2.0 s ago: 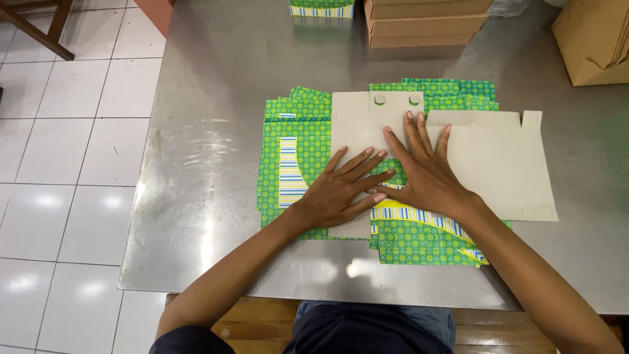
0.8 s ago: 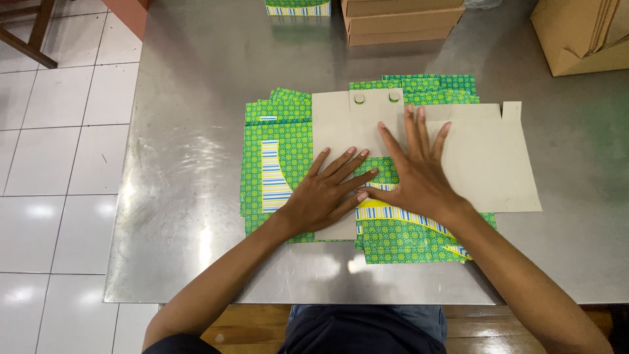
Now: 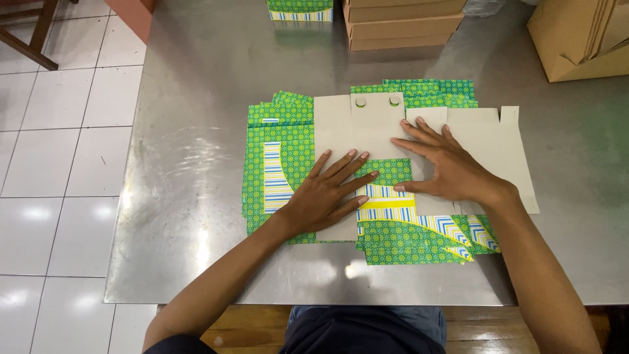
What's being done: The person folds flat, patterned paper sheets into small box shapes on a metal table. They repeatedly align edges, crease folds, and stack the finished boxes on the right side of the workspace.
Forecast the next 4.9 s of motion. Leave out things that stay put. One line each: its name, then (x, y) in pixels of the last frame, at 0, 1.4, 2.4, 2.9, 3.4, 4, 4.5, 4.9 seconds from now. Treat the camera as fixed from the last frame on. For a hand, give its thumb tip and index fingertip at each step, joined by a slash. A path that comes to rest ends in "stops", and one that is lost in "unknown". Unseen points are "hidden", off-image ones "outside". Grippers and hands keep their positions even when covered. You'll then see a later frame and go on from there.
green patterned cardboard box blank: (423, 165) (417, 183) (417, 199) stops
left hand: (368, 200)/(379, 176) (360, 197)/(340, 136) (363, 208)/(351, 147) (367, 213)/(340, 140) (368, 217)/(344, 143) (367, 218)/(341, 141) (366, 216)/(366, 189) (365, 213)/(363, 196)
right hand: (394, 190)/(393, 142) (412, 146)/(403, 147) (404, 155)/(397, 149) (388, 164)/(384, 153) (376, 160)/(375, 136) (376, 139)/(377, 127) (390, 173)/(387, 171) (384, 165)/(400, 111)

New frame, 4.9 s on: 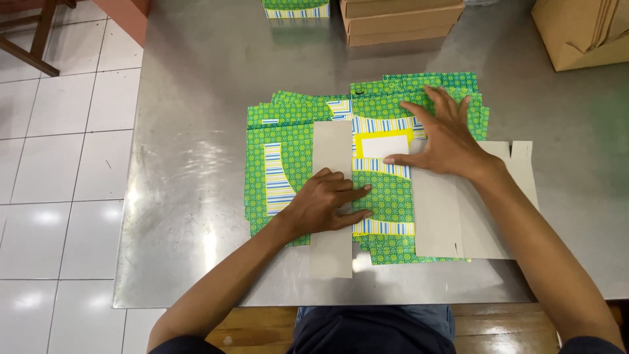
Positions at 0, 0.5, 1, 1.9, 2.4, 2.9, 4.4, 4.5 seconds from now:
green patterned cardboard box blank: (425, 197) (425, 198) (426, 197) (424, 196) (426, 196) (428, 200) (469, 178) (471, 175)
left hand: (369, 213)/(367, 195) (368, 213)/(367, 194) (369, 212)/(366, 194) (368, 212)/(366, 194) (367, 212)/(367, 194) (367, 202)/(366, 159) (414, 224)/(441, 222) (394, 219)/(415, 216)
right hand: (387, 163)/(402, 106) (344, 166)/(360, 103) (392, 156)/(419, 97) (384, 166)/(410, 101) (352, 168)/(371, 123) (404, 181)/(407, 149) (384, 207)/(394, 163) (382, 210)/(391, 165)

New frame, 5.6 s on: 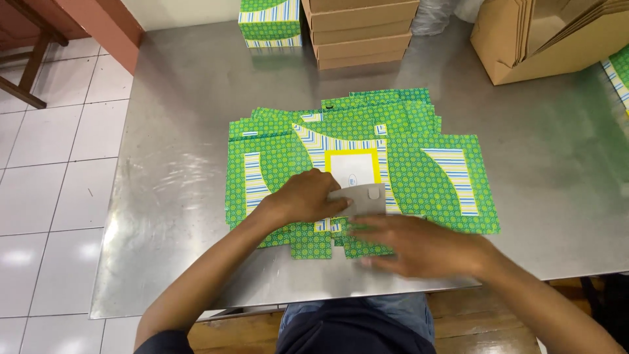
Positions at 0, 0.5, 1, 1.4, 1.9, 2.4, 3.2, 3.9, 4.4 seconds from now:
green patterned cardboard box blank: (398, 187) (384, 162) (379, 153) (380, 156) (381, 159) stops
left hand: (344, 201)/(336, 203) (335, 187)/(329, 182) (369, 252)/(366, 195) (370, 242)/(351, 190) (335, 203)/(333, 198) (336, 201)/(332, 192) (342, 209)/(343, 174) stops
right hand: (363, 262)/(347, 234) (353, 200)/(348, 182) (355, 172)/(334, 159) (357, 172)/(336, 157) (355, 197)/(342, 153) (344, 195)/(345, 145) (355, 189)/(350, 147) (364, 189)/(358, 147) (344, 145)/(349, 112)

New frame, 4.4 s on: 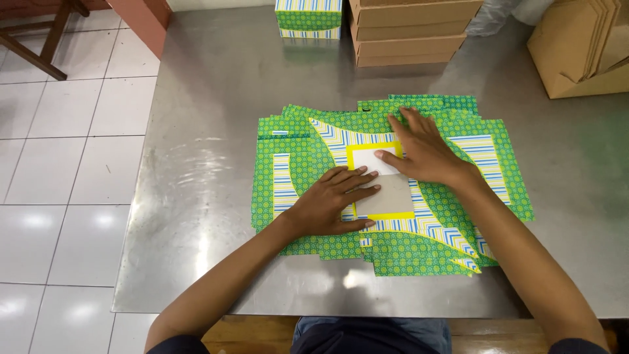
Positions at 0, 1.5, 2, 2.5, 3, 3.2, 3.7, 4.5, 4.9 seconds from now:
green patterned cardboard box blank: (421, 179) (422, 176) (426, 176) (429, 182) (427, 206) stops
right hand: (380, 154)/(388, 117) (385, 137)/(382, 109) (398, 152)/(394, 148) (403, 144)/(398, 127) (395, 172)/(398, 105) (379, 170)/(395, 105) (352, 165)/(372, 110) (395, 170)/(387, 111) (412, 169)/(393, 114)

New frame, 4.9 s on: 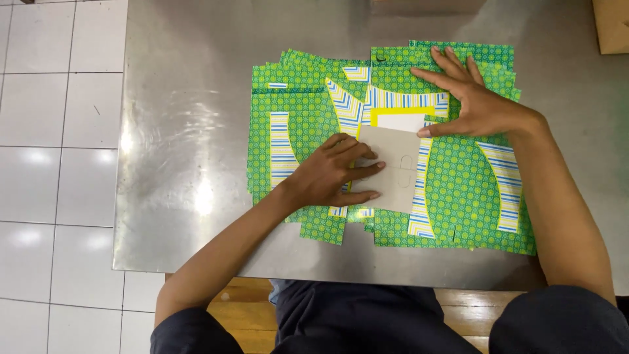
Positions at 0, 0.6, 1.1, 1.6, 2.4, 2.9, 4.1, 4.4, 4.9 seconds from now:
green patterned cardboard box blank: (438, 181) (437, 180) (440, 178) (441, 180) (438, 182) (439, 179) (428, 182) (428, 177) (433, 169)
left hand: (377, 195)/(383, 168) (379, 194)/(384, 170) (381, 192)/(384, 166) (378, 192)/(385, 166) (378, 193)/(384, 165) (391, 242)/(383, 223) (346, 144)/(312, 98) (347, 145)/(320, 103) (345, 139)/(338, 100)
right hand: (426, 137)/(412, 69) (389, 139)/(408, 70) (364, 128)/(402, 70) (413, 142)/(417, 68) (377, 137)/(398, 74) (394, 190)/(375, 120) (374, 162)/(364, 126) (369, 163)/(363, 119) (370, 158)/(364, 112)

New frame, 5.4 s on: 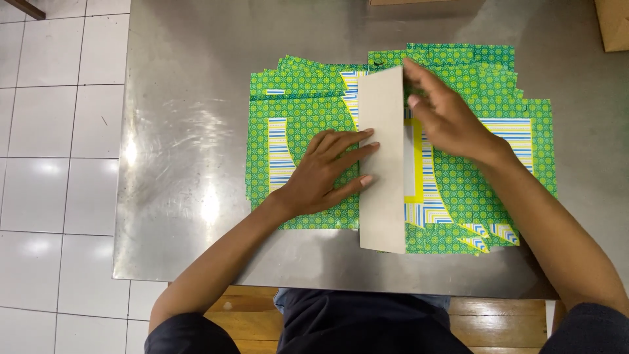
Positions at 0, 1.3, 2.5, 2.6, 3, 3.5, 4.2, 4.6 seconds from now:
green patterned cardboard box blank: (447, 165) (455, 166) stops
left hand: (370, 180)/(377, 147) (390, 275)/(391, 197) (410, 271)/(415, 195) (407, 278)/(413, 211) (401, 269)/(393, 203) (408, 217)/(400, 148) (413, 210)/(404, 141) (413, 258)/(403, 185)
right hand: (410, 100)/(405, 58) (381, 123)/(378, 84) (381, 121)/(378, 87) (382, 121)/(380, 83) (382, 122)/(379, 84) (379, 123)/(377, 89) (380, 123)/(378, 87) (420, 115)/(394, 113)

